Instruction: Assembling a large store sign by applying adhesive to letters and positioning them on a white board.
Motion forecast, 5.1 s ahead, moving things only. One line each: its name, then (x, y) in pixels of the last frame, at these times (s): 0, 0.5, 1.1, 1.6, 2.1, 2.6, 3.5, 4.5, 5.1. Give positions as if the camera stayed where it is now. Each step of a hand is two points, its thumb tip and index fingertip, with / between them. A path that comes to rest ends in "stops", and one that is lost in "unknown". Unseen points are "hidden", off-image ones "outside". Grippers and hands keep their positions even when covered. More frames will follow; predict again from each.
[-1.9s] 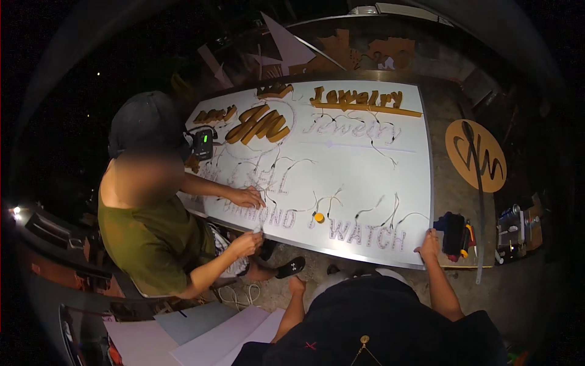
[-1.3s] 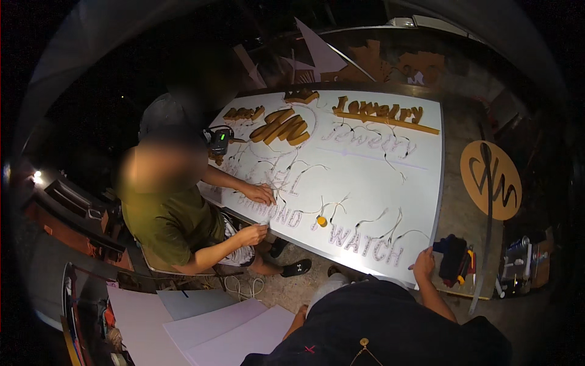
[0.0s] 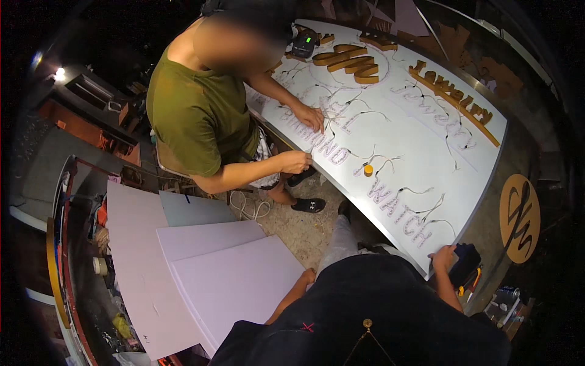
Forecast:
right hand: (432, 256)/(446, 249) (433, 258)/(446, 251) (433, 260)/(448, 250) (434, 259)/(451, 248) (384, 210)/(387, 217) (369, 211)/(371, 214) (341, 184)/(346, 169) (344, 180)/(345, 172) (349, 174)/(350, 161)

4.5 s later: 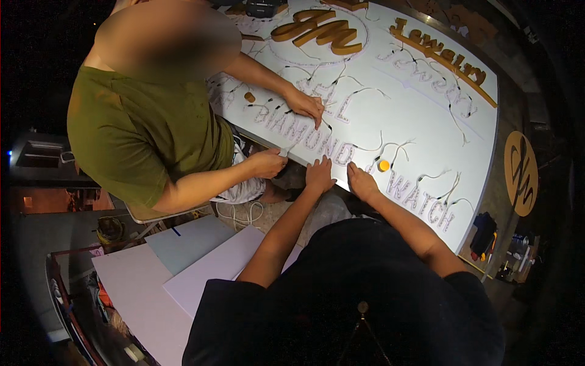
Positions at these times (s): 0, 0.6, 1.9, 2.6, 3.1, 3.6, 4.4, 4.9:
left hand: (334, 182)/(329, 159) (340, 166)/(338, 149) (364, 147)/(363, 144) (365, 136)/(361, 136) (363, 132)/(360, 132) (363, 130)/(361, 130) (367, 142)/(367, 141) (358, 162)/(357, 157)
right hand: (353, 178)/(352, 167) (360, 172)/(356, 155) (362, 171)/(359, 162) (360, 195)/(356, 184) (361, 195)/(357, 184) stops

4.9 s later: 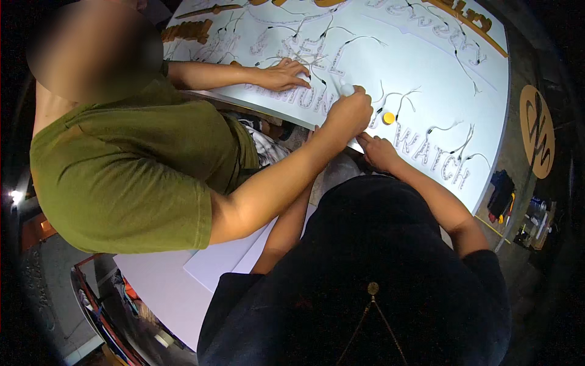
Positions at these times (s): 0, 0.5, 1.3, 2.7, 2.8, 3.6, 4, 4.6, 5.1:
left hand: (356, 117)/(354, 111) (330, 150)/(321, 131) (329, 150)/(321, 130) (336, 134)/(325, 116) (336, 134)/(325, 116) (334, 142)/(324, 118) stops

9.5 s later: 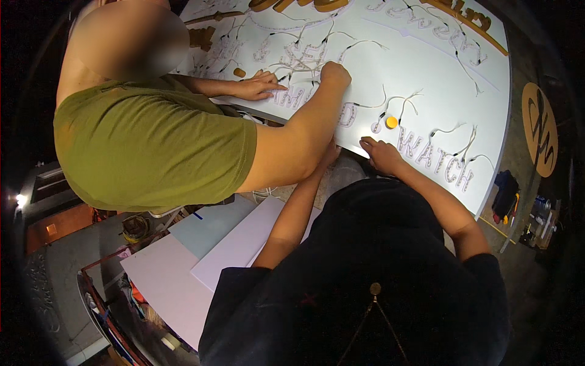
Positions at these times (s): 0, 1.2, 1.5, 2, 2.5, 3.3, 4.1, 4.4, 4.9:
left hand: (340, 148)/(331, 124) (336, 145)/(328, 124) (337, 149)/(328, 125) (339, 147)/(334, 122) (337, 146)/(335, 122) (370, 143)/(370, 123) (373, 145)/(375, 125) (373, 152)/(374, 127) (369, 165)/(365, 141)

